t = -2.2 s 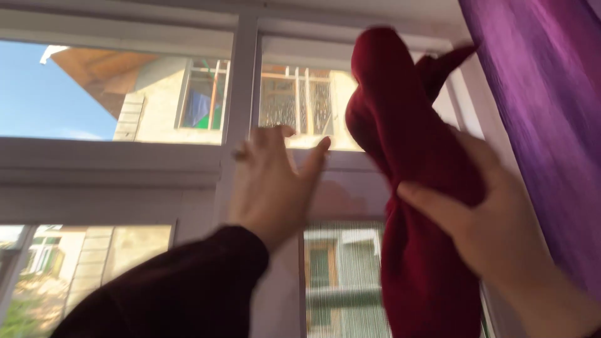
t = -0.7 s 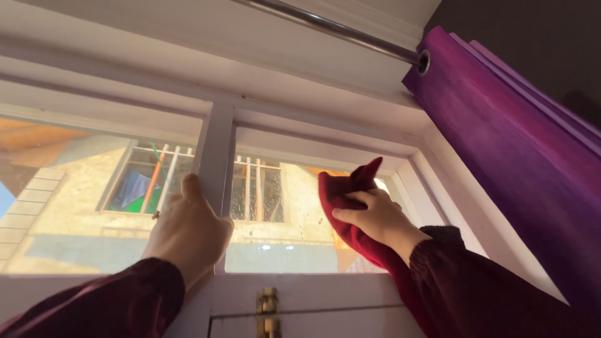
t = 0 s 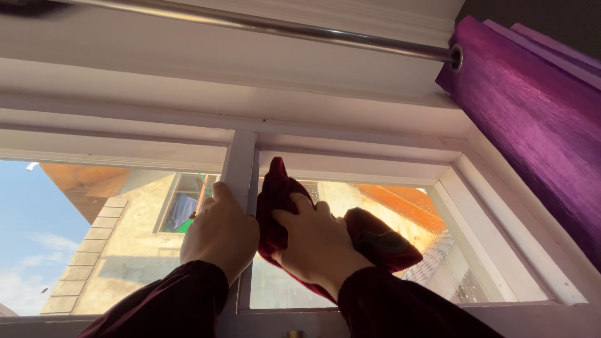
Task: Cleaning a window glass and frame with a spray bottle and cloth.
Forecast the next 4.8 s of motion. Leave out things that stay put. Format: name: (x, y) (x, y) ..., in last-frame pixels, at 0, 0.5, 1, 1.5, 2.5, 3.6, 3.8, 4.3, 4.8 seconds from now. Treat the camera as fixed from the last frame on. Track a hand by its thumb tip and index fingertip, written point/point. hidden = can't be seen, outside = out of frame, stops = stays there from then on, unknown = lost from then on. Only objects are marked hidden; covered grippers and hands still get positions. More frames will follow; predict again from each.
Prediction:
dark red cloth: (291, 221) (373, 201) (446, 235) (314, 212) (381, 275) (333, 279) (358, 282) (295, 221) (421, 239)
left hand: (245, 220)/(223, 201) (246, 219)/(219, 200) (257, 223)/(224, 193) (267, 226)/(234, 203) (290, 224)/(235, 190) (246, 236)/(235, 191) (250, 237)/(236, 190) (245, 238)/(237, 189) (239, 242)/(232, 187)
right hand: (276, 259)/(277, 215) (360, 216)/(370, 187) (425, 228)/(435, 205) (293, 223)/(301, 191) (322, 327)/(305, 308) (305, 314)/(300, 253) (270, 310)/(262, 255) (275, 247)/(282, 208) (397, 241)/(406, 215)

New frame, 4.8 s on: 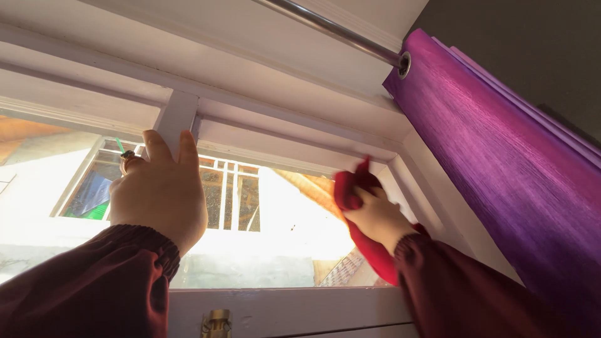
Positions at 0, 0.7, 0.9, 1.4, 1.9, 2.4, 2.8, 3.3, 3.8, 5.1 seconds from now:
dark red cloth: (364, 211) (296, 230) (298, 230) (296, 244) (369, 230) (259, 207) (250, 180) (261, 180) (349, 202) (377, 258)
left hand: (181, 192)/(178, 131) (184, 203)/(175, 143) (184, 202)/(175, 144) (175, 196)/(174, 135) (170, 198)/(173, 135) (184, 194)/(174, 139) (192, 200)/(184, 142) (176, 203)/(181, 143) (153, 199)/(165, 133) (318, 271)/(328, 249)
right hand: (343, 211)/(354, 188) (228, 251)/(221, 209) (225, 266)/(208, 227) (307, 285)/(283, 259) (352, 241)/(356, 216) (225, 226)/(229, 188) (215, 197)/(218, 166) (243, 191)/(252, 163) (330, 203)/(343, 182) (292, 271)/(281, 244)

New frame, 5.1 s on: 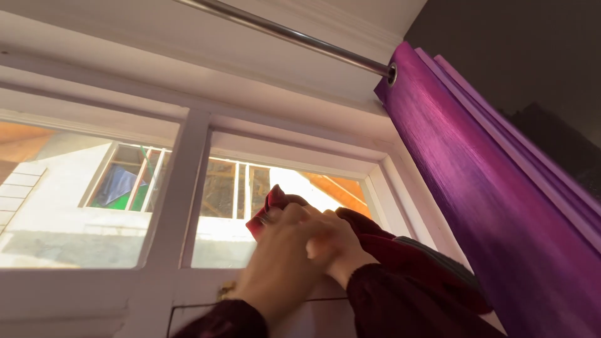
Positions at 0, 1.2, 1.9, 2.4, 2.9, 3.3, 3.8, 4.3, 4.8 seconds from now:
dark red cloth: (366, 239) (328, 246) (316, 249) (313, 245) (292, 240) (267, 230) (296, 213) (272, 229) (325, 227)
left hand: (311, 242)/(321, 226) (285, 285)/(264, 244) (222, 283)/(196, 267) (264, 273)/(251, 260) (247, 257)/(256, 253) (180, 209)/(147, 170) (176, 209)/(150, 183) (181, 215)/(147, 184) (175, 220)/(138, 184)
right hand: (293, 248)/(286, 226) (248, 235)/(250, 226) (147, 285)/(179, 281) (246, 272)/(246, 307) (262, 240)/(260, 218) (259, 252)/(256, 216) (283, 221)/(288, 187) (215, 246)/(199, 218) (298, 200)/(319, 178)

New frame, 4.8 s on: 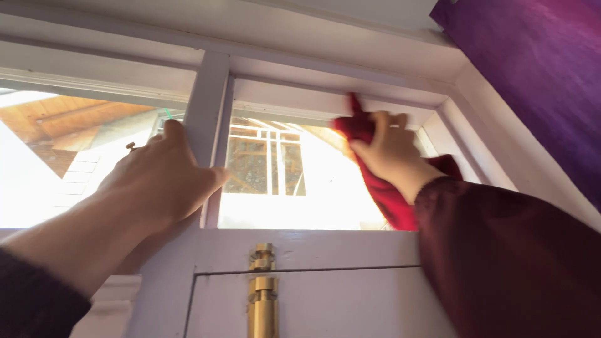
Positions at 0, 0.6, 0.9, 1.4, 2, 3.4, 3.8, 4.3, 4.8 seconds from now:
dark red cloth: (385, 174) (352, 189) (301, 174) (288, 151) (437, 173) (307, 194) (319, 194) (373, 205) (425, 196)
left hand: (218, 176)/(171, 138) (229, 161)/(194, 128) (231, 160)/(192, 131) (221, 163)/(186, 133) (216, 159)/(188, 128) (229, 174)/(193, 151) (219, 173)/(187, 147) (209, 178)/(175, 142) (205, 180)/(171, 144)
right hand: (351, 146)/(373, 117) (319, 197)/(316, 158) (261, 153)/(256, 125) (261, 134)/(262, 113) (414, 141)/(429, 131) (260, 186)/(256, 166) (271, 229)/(255, 199) (358, 230)/(347, 185) (400, 199)/(409, 178)

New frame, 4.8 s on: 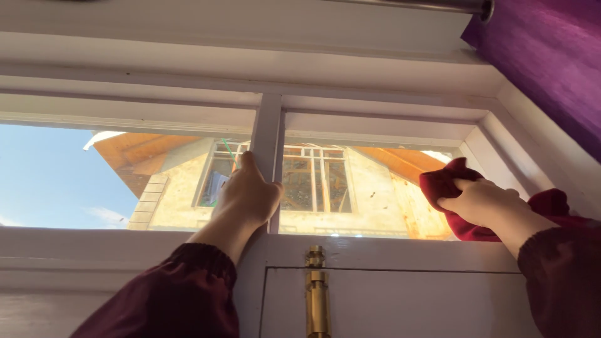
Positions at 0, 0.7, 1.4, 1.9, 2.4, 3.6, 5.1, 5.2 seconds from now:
dark red cloth: (465, 202) (352, 189) (389, 195) (413, 199) (365, 190) (418, 205) (342, 153) (341, 150)
right hand: (440, 205)/(449, 186) (299, 215)/(301, 178) unknown

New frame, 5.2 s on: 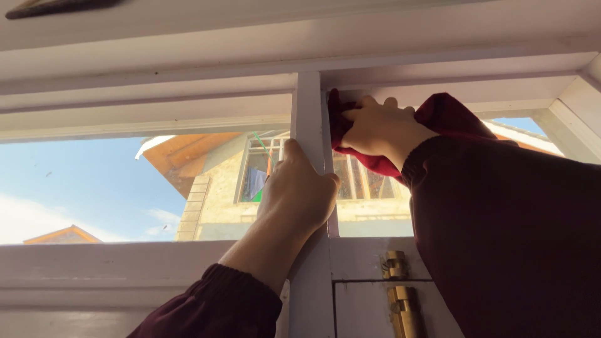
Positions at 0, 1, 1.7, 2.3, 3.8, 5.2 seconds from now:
dark red cloth: (394, 139) (593, 161) (445, 191) (455, 198) (453, 195) (569, 203)
left hand: (330, 180)/(295, 154) (342, 172)/(308, 151) (340, 182)/(306, 157) (346, 186)/(312, 160) (363, 188)/(346, 167) (369, 200)/(353, 176)
right hand: (341, 146)/(342, 123) (564, 162)/(565, 146) (404, 210)/(399, 171) (401, 249)/(379, 218) (370, 210)/(359, 181) (558, 240)/(525, 189)

